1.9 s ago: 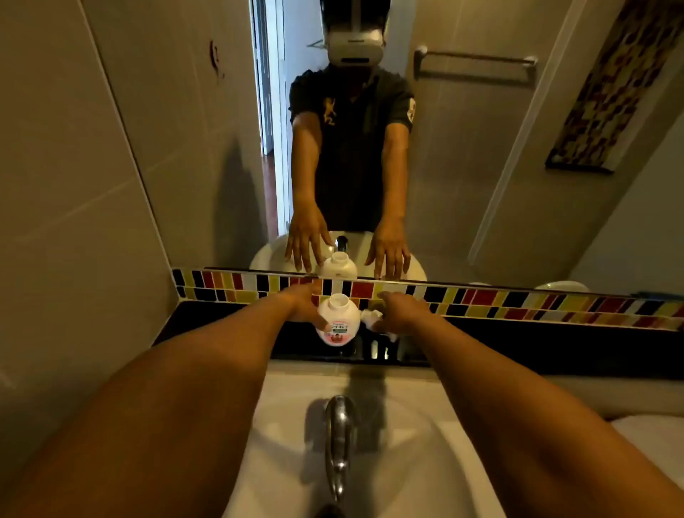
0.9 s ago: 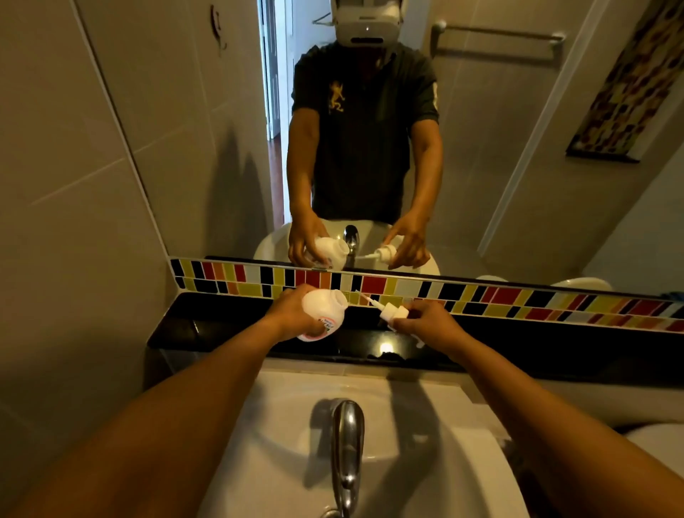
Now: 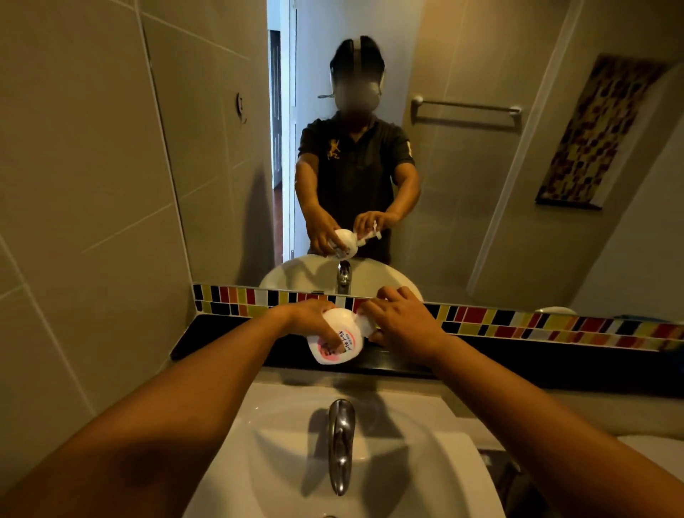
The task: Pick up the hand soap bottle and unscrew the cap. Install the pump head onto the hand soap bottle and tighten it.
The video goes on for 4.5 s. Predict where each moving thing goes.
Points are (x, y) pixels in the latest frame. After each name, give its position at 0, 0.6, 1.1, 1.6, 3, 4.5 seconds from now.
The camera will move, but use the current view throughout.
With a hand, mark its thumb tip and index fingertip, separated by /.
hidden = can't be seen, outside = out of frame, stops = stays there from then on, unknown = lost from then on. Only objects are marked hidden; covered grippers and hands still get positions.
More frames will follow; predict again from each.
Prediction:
white hand soap bottle with pink label: (337, 335) (343, 320) (348, 312) (340, 311) (347, 307) (352, 309)
white soap pump head: (370, 321) (384, 291) (389, 283) (381, 285) (387, 278) (388, 275)
left hand: (338, 347)/(341, 323) (343, 331)/(347, 303) (350, 322)/(352, 296) (344, 320)/(347, 298) (345, 320)/(346, 295) (352, 320)/(348, 296)
right hand: (369, 337)/(359, 306) (364, 308)/(400, 262) (367, 283)/(372, 288) (364, 291)/(363, 295) (370, 286)/(369, 289) (366, 284)/(370, 288)

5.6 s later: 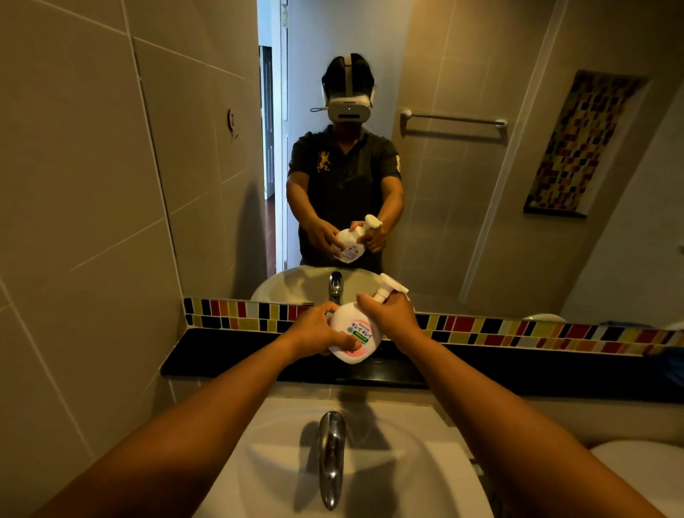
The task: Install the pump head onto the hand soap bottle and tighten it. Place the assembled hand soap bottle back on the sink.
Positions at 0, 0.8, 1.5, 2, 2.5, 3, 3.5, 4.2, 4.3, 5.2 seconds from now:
white hand soap bottle with pink label: (354, 332) (342, 332) stops
white soap pump head: (384, 293) (356, 294) (344, 312) (344, 308) (345, 307) (345, 305) (347, 306) (345, 304) (346, 304) (347, 310)
left hand: (358, 341)/(346, 315) (342, 339)/(337, 327) (331, 350)/(329, 328) (332, 350)/(330, 330) (333, 350)/(329, 329) (335, 349)/(330, 328) (337, 347)/(332, 328) (336, 348)/(330, 327) (336, 347)/(331, 327) (329, 348)/(327, 327)
right hand: (357, 296)/(365, 305) (348, 337)/(350, 325) (344, 348)/(347, 325) (351, 313)/(358, 294) (338, 309)/(345, 296) (334, 309)/(347, 292) (339, 306)/(352, 295) (345, 307)/(348, 293) (346, 307)/(350, 294) (352, 345)/(357, 325)

